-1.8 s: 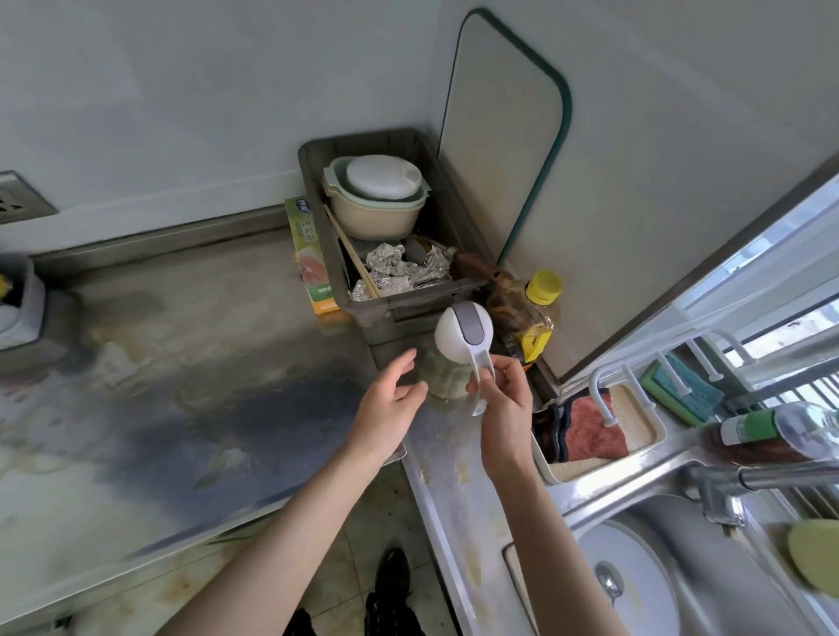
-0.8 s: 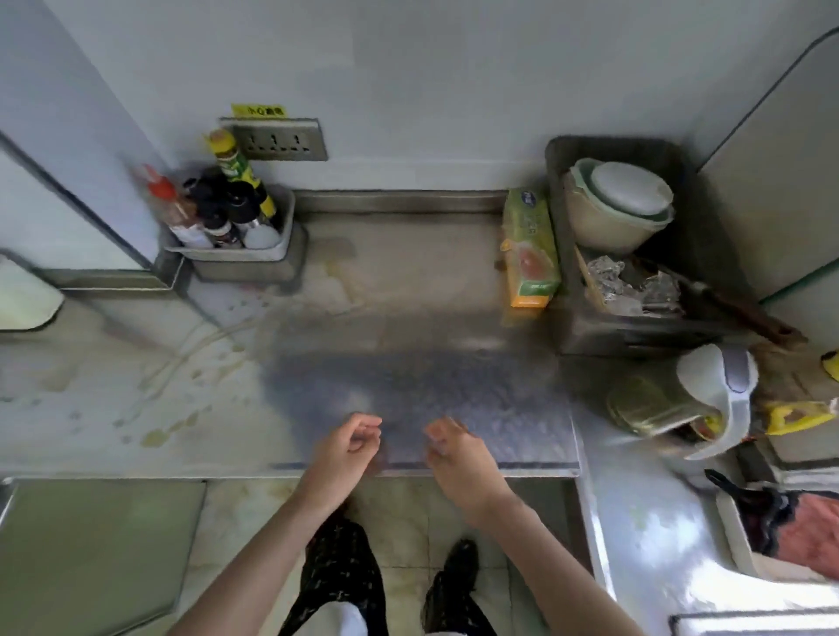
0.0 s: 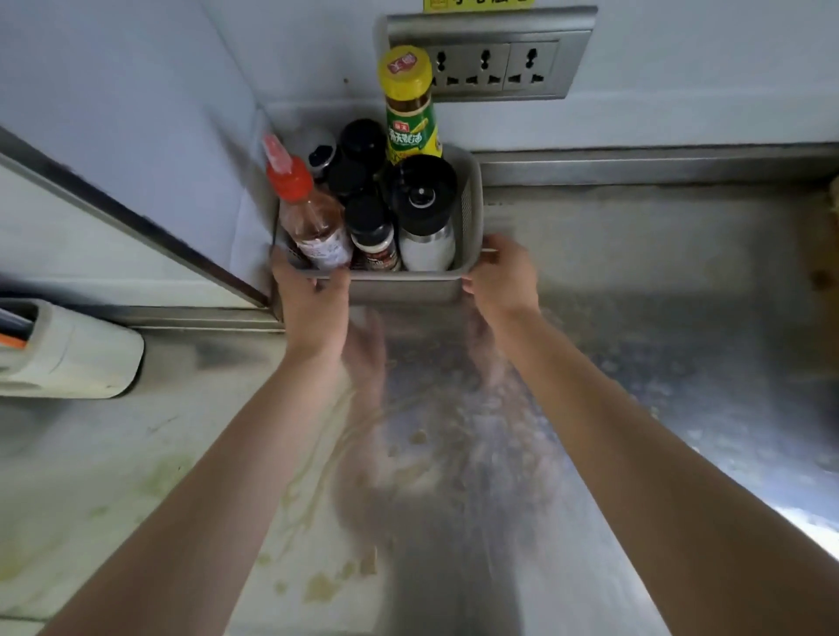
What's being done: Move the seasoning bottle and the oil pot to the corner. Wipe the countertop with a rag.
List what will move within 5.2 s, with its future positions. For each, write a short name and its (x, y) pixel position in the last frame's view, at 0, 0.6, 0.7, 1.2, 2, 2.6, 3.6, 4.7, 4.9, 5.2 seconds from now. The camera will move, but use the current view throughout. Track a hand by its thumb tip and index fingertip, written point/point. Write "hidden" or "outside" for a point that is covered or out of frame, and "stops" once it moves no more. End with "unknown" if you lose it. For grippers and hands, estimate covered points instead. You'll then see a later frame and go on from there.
gray basket of seasoning bottles: (380, 223) (393, 233) (412, 244) (655, 281) outside outside outside hidden hidden hidden
left hand: (343, 265)/(287, 244) (328, 270)/(296, 263) (345, 278)/(313, 269) (546, 279)/(527, 253) (727, 237)/(704, 207) (749, 262)/(739, 222) outside unknown
right hand: (478, 266)/(459, 251) (481, 286)/(471, 278) (499, 301)/(488, 294) (703, 380)/(698, 359) (797, 371)/(783, 375) (801, 336)/(796, 339) outside outside outside outside

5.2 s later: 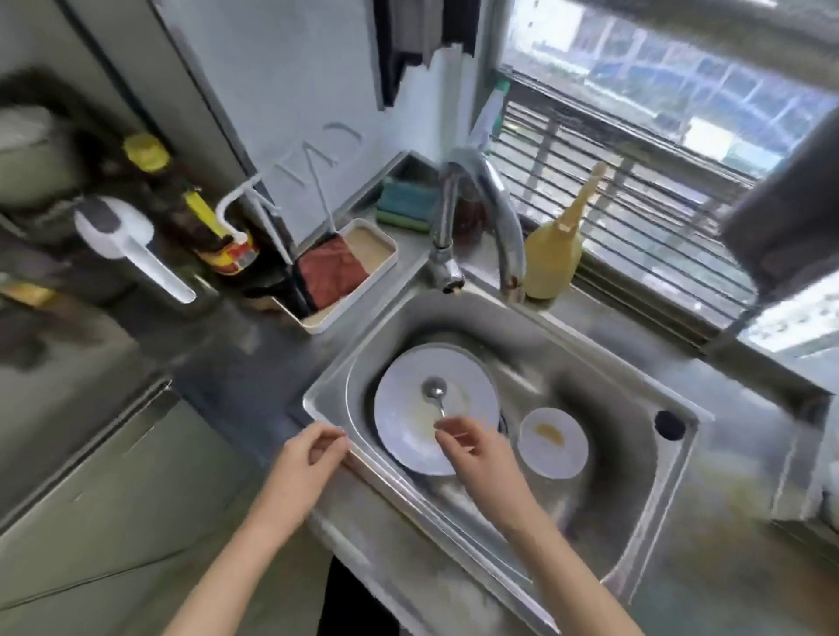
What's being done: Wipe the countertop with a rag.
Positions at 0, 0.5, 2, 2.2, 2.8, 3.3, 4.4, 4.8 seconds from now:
red rag with black trim: (323, 274) (325, 275) outside outside outside outside outside outside
left hand: (347, 443)/(352, 441) (293, 363)/(295, 355) outside outside outside/(666, 606) outside/(664, 590) outside/(589, 615) outside/(584, 615)
right hand: (438, 434)/(431, 432) (346, 274)/(366, 275) outside outside outside outside outside outside/(656, 614)

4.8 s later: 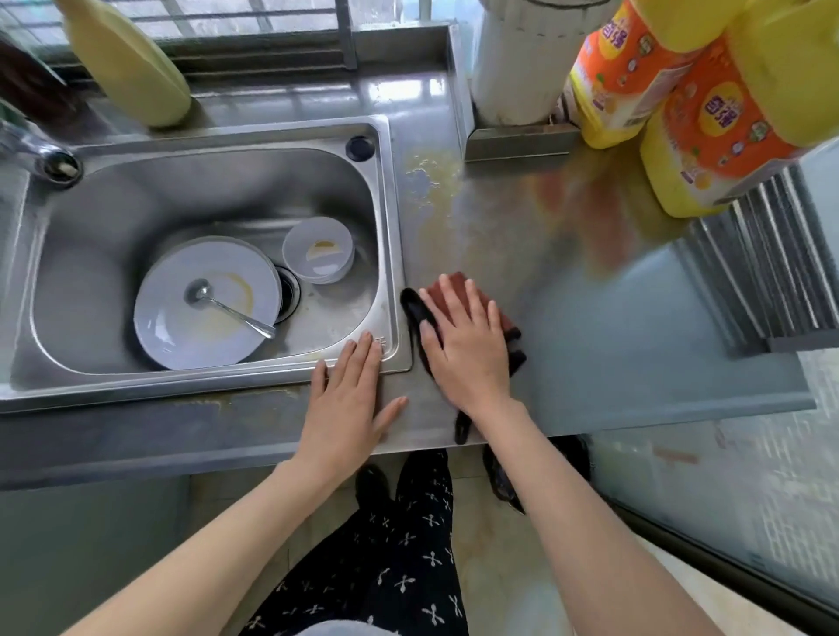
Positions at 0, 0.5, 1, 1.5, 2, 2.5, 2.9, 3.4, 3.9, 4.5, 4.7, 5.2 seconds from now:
red rag with black trim: (461, 328) (470, 304) (578, 212) (449, 247) (440, 229) (419, 115) (434, 199) (480, 264) (458, 382) (304, 386) (225, 396) (265, 419)
left hand: (405, 395)/(376, 336) (399, 334)/(386, 299) (429, 274)/(392, 245) (394, 289)/(379, 268) (399, 285)/(386, 267) (395, 287)/(383, 268) (395, 290)/(382, 271) (405, 297)/(384, 268) (305, 478)/(280, 445) (212, 499)/(157, 467) (172, 523)/(124, 491) (165, 530)/(122, 498)
right hand: (426, 323)/(425, 290) (434, 314)/(444, 274) (540, 197)/(562, 173) (423, 265)/(413, 229) (412, 245)/(408, 206) (385, 99)/(395, 71) (394, 205)/(398, 171) (437, 274)/(436, 236) (419, 385)/(435, 346) (247, 390)/(267, 356) (177, 425)/(188, 378) (244, 464)/(215, 424)

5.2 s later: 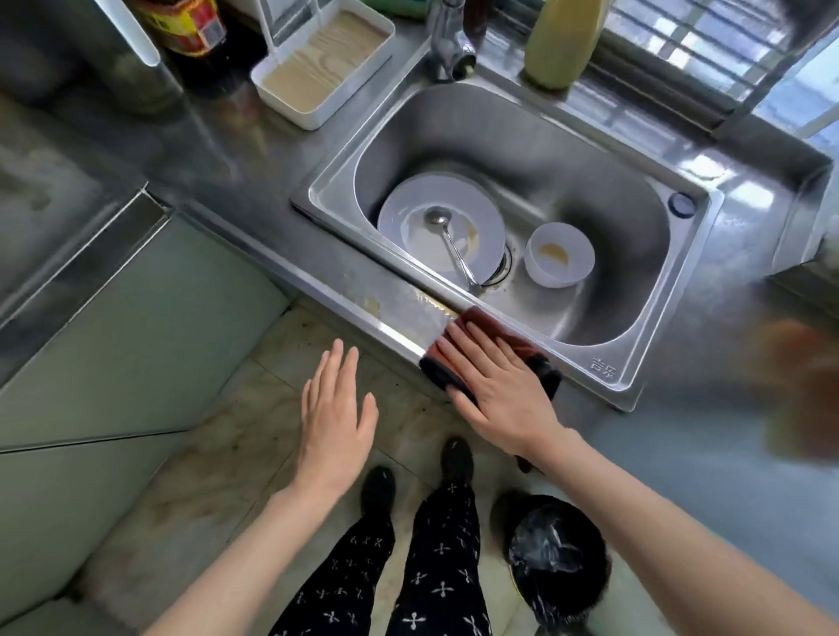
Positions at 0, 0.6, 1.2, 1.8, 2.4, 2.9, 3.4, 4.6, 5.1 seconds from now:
red rag with black trim: (489, 363) (397, 302) (383, 308) (401, 321) (377, 296) (303, 248) (273, 184) (197, 170) (173, 151)
left hand: (368, 388)/(352, 340) (424, 332)/(382, 299) (459, 313)/(414, 292) (468, 326)/(436, 308) (445, 319)/(423, 283) (337, 242)/(293, 210) (290, 186)/(297, 158) (221, 171)/(209, 131) (121, 232)/(94, 188)
right hand: (449, 384)/(443, 336) (494, 306)/(496, 266) (507, 344)/(505, 316) (509, 344)/(508, 317) (511, 345)/(509, 318) (462, 294)/(481, 283) (348, 240)/(379, 230) (346, 239)/(376, 227) (122, 172)/(146, 130)

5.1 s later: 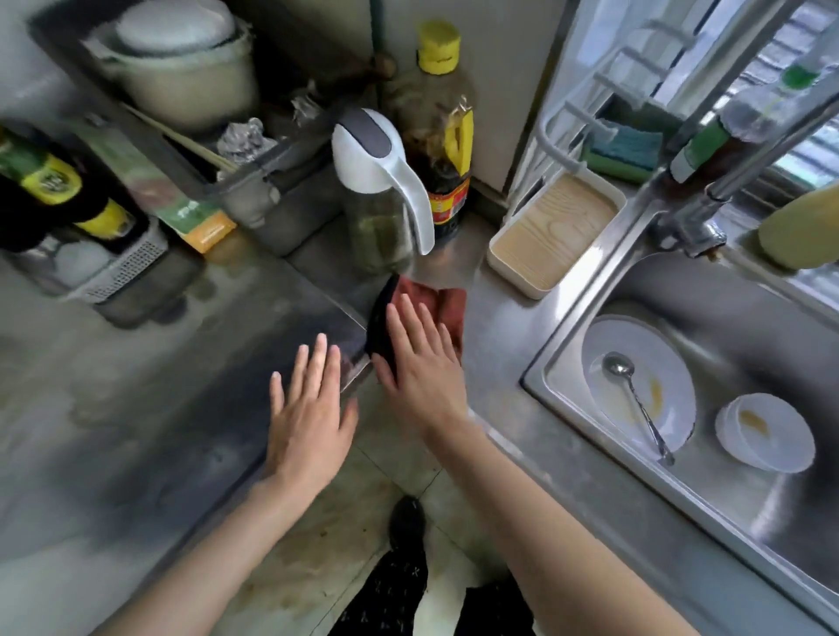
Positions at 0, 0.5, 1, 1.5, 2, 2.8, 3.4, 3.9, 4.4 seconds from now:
red rag with black trim: (419, 328) (415, 318) (331, 329) (286, 324) (227, 331) (197, 357) (166, 458) (129, 355) (193, 312)
left hand: (353, 399)/(332, 350) (332, 402)/(304, 362) (208, 474)/(110, 488) (171, 507)/(126, 493) (165, 516)/(123, 491) (163, 519)/(123, 492) (87, 547)/(83, 510) (81, 550)/(76, 512) (29, 276)/(28, 288)
right hand: (375, 349)/(394, 302) (393, 321)/(397, 301) (292, 360)/(305, 311) (257, 360)/(258, 315) (208, 372)/(196, 334) (170, 398)/(161, 353) (135, 513)/(130, 461) (108, 395)/(94, 358) (173, 344)/(168, 311)

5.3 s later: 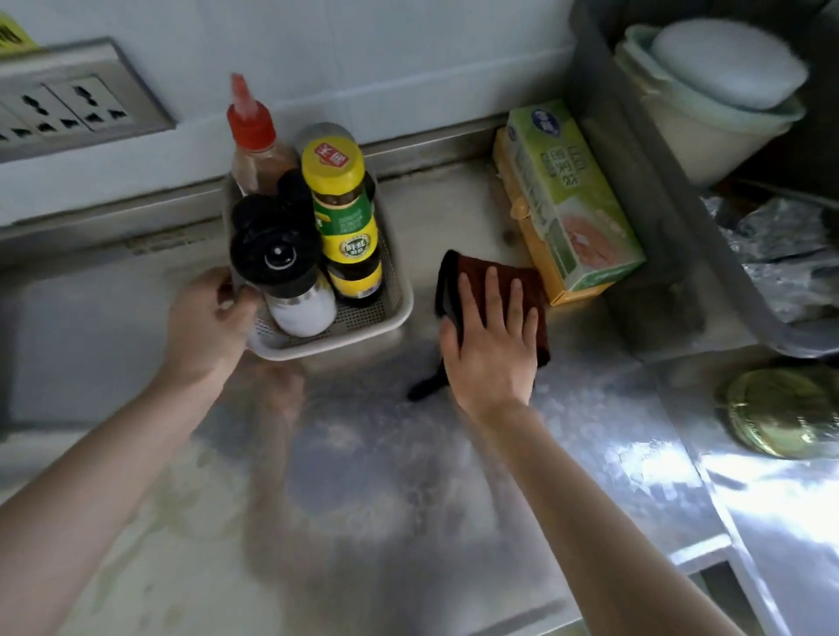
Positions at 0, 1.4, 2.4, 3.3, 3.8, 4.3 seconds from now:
gray basket of seasoning bottles: (315, 256) (424, 216) (486, 206) stops
red rag with black trim: (493, 309) (556, 382) (417, 381) (322, 456) (244, 335) (201, 286)
left hand: (253, 288)/(248, 303) (371, 245)/(365, 260) (249, 558)/(213, 496) (144, 511)/(131, 463) (126, 465)/(118, 428) (125, 449)/(116, 407)
right hand: (450, 315)/(467, 276) (513, 407)/(520, 355) (386, 418)/(379, 368) (290, 500)/(285, 441) (216, 366)/(214, 321) (165, 317)/(159, 276)

